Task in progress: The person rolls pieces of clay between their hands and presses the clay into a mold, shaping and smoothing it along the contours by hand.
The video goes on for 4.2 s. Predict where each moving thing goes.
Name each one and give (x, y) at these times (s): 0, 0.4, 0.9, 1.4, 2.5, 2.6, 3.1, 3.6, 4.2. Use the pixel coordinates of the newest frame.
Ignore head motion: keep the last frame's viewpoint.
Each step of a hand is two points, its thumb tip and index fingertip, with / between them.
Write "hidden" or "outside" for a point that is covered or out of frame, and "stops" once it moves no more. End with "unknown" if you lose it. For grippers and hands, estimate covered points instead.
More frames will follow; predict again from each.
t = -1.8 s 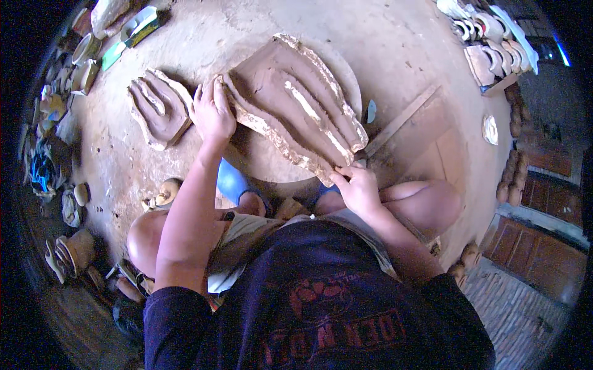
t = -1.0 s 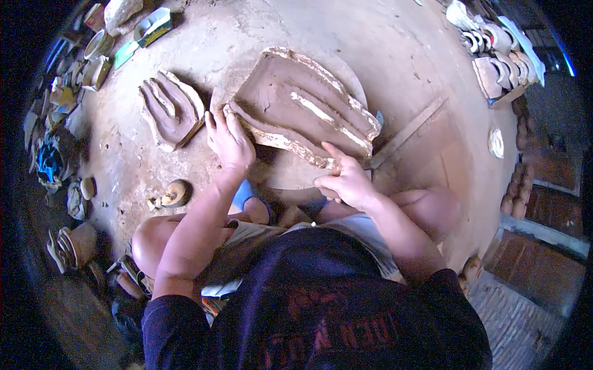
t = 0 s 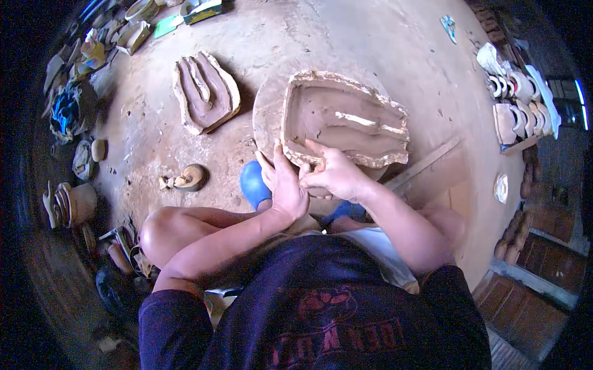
large clay-lined plaster mold: (341, 120) (355, 115) (375, 118) (364, 121) (368, 118) (368, 118) (333, 106) (329, 97) (329, 97)
round turntable: (322, 131) (333, 124) (356, 128) (364, 137) (367, 133) (367, 133) (339, 125) (322, 129) (322, 129)
first clay coil: hidden hidden hidden (435, 237) (413, 230) (422, 237) (486, 210) (400, 123) (403, 120)
left hand: (307, 168)/(278, 143) (317, 200)/(304, 172) (316, 136)/(306, 121) (276, 107)/(277, 106) (209, 142)/(192, 155) (249, 127)/(239, 138) (339, 131)/(329, 110) (419, 125)/(433, 104) (426, 151)/(449, 100)
right hand: (305, 184)/(311, 146) (309, 145)/(290, 142) (436, 163)/(426, 155) (466, 229)/(459, 229) (412, 230)/(408, 235) (424, 228)/(420, 232) (498, 204)/(488, 195) (405, 201)/(450, 135) (418, 156)/(416, 108)

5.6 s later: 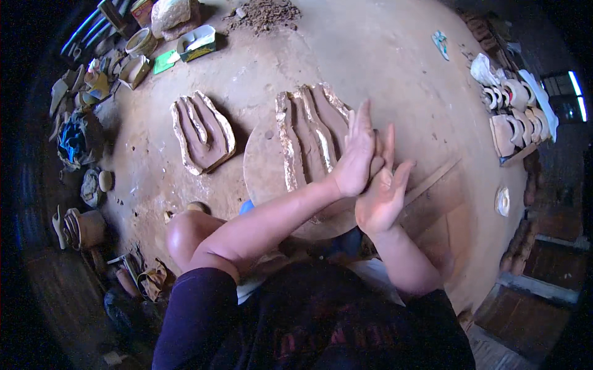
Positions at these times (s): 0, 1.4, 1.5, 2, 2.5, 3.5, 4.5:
large clay-lined plaster mold: (311, 139) (319, 159) (316, 158) (314, 158) (317, 158) (317, 156) (318, 153)
first clay coil: (376, 165) (281, 98) (274, 99) (273, 104) (282, 107) (303, 124) (327, 134)
left hand: (386, 150)/(374, 112) (273, 102)/(279, 105) (268, 100)/(276, 102) (271, 99)/(281, 103) (276, 99)/(285, 104) stops
right hand: (420, 155)/(386, 126) (284, 100)/(288, 97) (278, 100)/(282, 97) (271, 109)/(279, 108) (280, 112)/(288, 113) (301, 131)/(304, 126) (322, 140)/(327, 137)

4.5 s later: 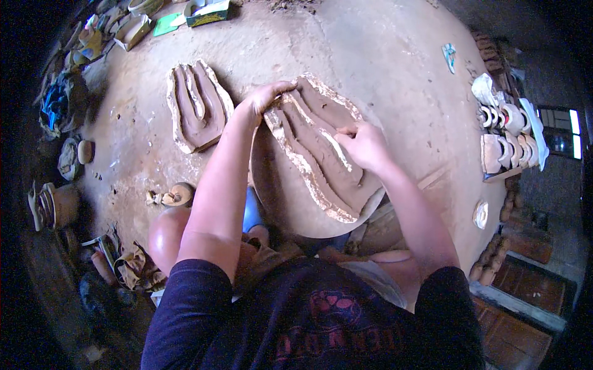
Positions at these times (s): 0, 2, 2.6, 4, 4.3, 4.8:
large clay-lined plaster mold: (321, 146) (321, 151) (313, 157) (329, 175) stops
first clay coil: (343, 131) (366, 160) (366, 156) hidden hidden hidden
left hand: (296, 85)/(300, 89) (265, 99)/(271, 105) (286, 104)/(264, 119) (303, 129)/(295, 110) (307, 125)/(302, 107) (312, 119)/(308, 103)
right hand: (338, 137)/(342, 134) (361, 164)/(363, 163) (362, 159)/(364, 156) (349, 165)/(353, 136) (349, 168)/(343, 135) (341, 196)/(325, 162)

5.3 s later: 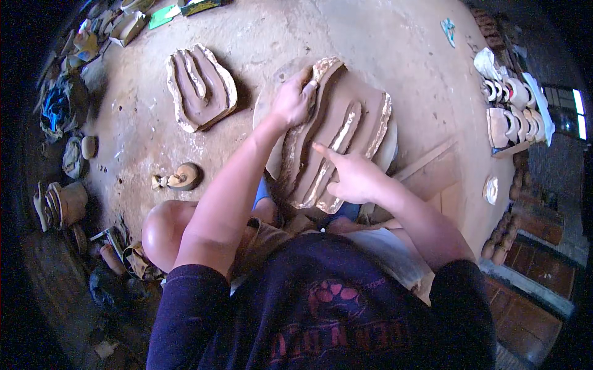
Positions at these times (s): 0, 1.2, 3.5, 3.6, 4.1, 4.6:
large clay-lined plaster mold: (335, 136) (340, 146) (381, 161) stops
round turntable: (325, 131) (328, 142) (335, 140) stops
second clay coil: hidden hidden (404, 163) (391, 162) (372, 149) (369, 109)
left hand: (315, 83)/(311, 68) (300, 102)/(289, 86) (415, 173)/(416, 130) (385, 131)/(397, 99) (340, 102)/(372, 88) (330, 62)/(314, 45)
right hand: (336, 183)/(320, 144) (338, 176)/(336, 174) (429, 170)/(434, 115) (376, 227)/(412, 139) (381, 191)/(395, 112) (371, 111)/(368, 106)

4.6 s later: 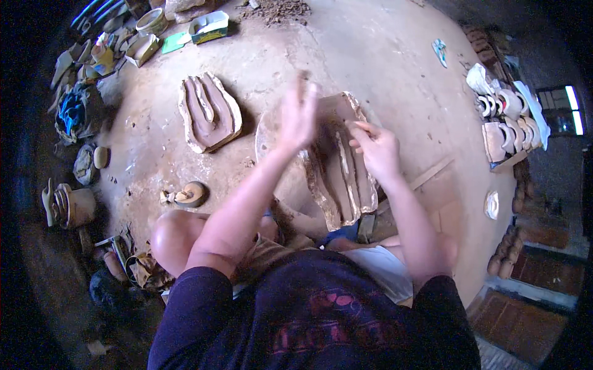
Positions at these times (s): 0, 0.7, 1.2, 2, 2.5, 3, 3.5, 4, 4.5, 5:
second clay coil: (352, 127) (337, 120) (339, 128) (349, 145) (350, 153) (359, 163) (358, 175) (361, 183) (364, 199) hidden
left hand: (314, 87)/(302, 73) (281, 107)/(285, 103) (277, 110)/(281, 107) (277, 109)/(280, 106) (275, 111)/(275, 107) (280, 112)/(282, 107) (276, 113)/(275, 107) (275, 112)/(277, 109) stops
right hand: (354, 128)/(352, 124) (333, 125)/(339, 120) (338, 134)/(345, 134) (347, 149)/(355, 146) (348, 156)/(353, 153) (353, 170)/(355, 170) (352, 180)/(359, 175) (356, 187)/(362, 185) (361, 203)/(364, 199) (356, 156)/(356, 147)

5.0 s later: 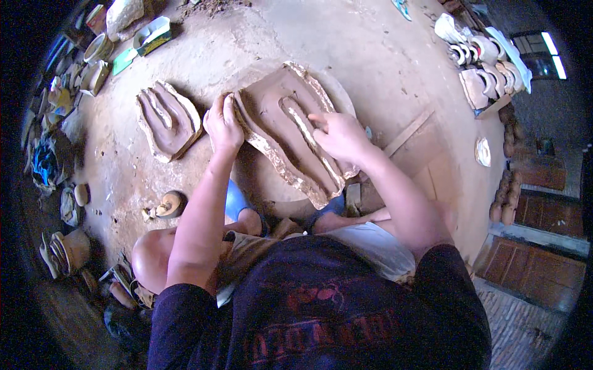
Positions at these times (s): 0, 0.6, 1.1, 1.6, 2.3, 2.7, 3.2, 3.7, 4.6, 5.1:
left hand: (229, 98)/(232, 96) (224, 103)/(226, 100) (228, 101)/(230, 99) (225, 108)/(227, 106) (227, 106)/(228, 102) (230, 103)/(235, 100) (230, 96)/(232, 94) (233, 89)/(237, 86) stops
right hand: (319, 127)/(319, 118) (344, 186)/(340, 163) (353, 170)/(351, 164) (334, 169)/(340, 149) (302, 140)/(312, 125) (287, 125)/(298, 103) (290, 122)/(287, 94) (295, 117)/(273, 93) (316, 101)/(319, 102) (320, 117)/(321, 114)

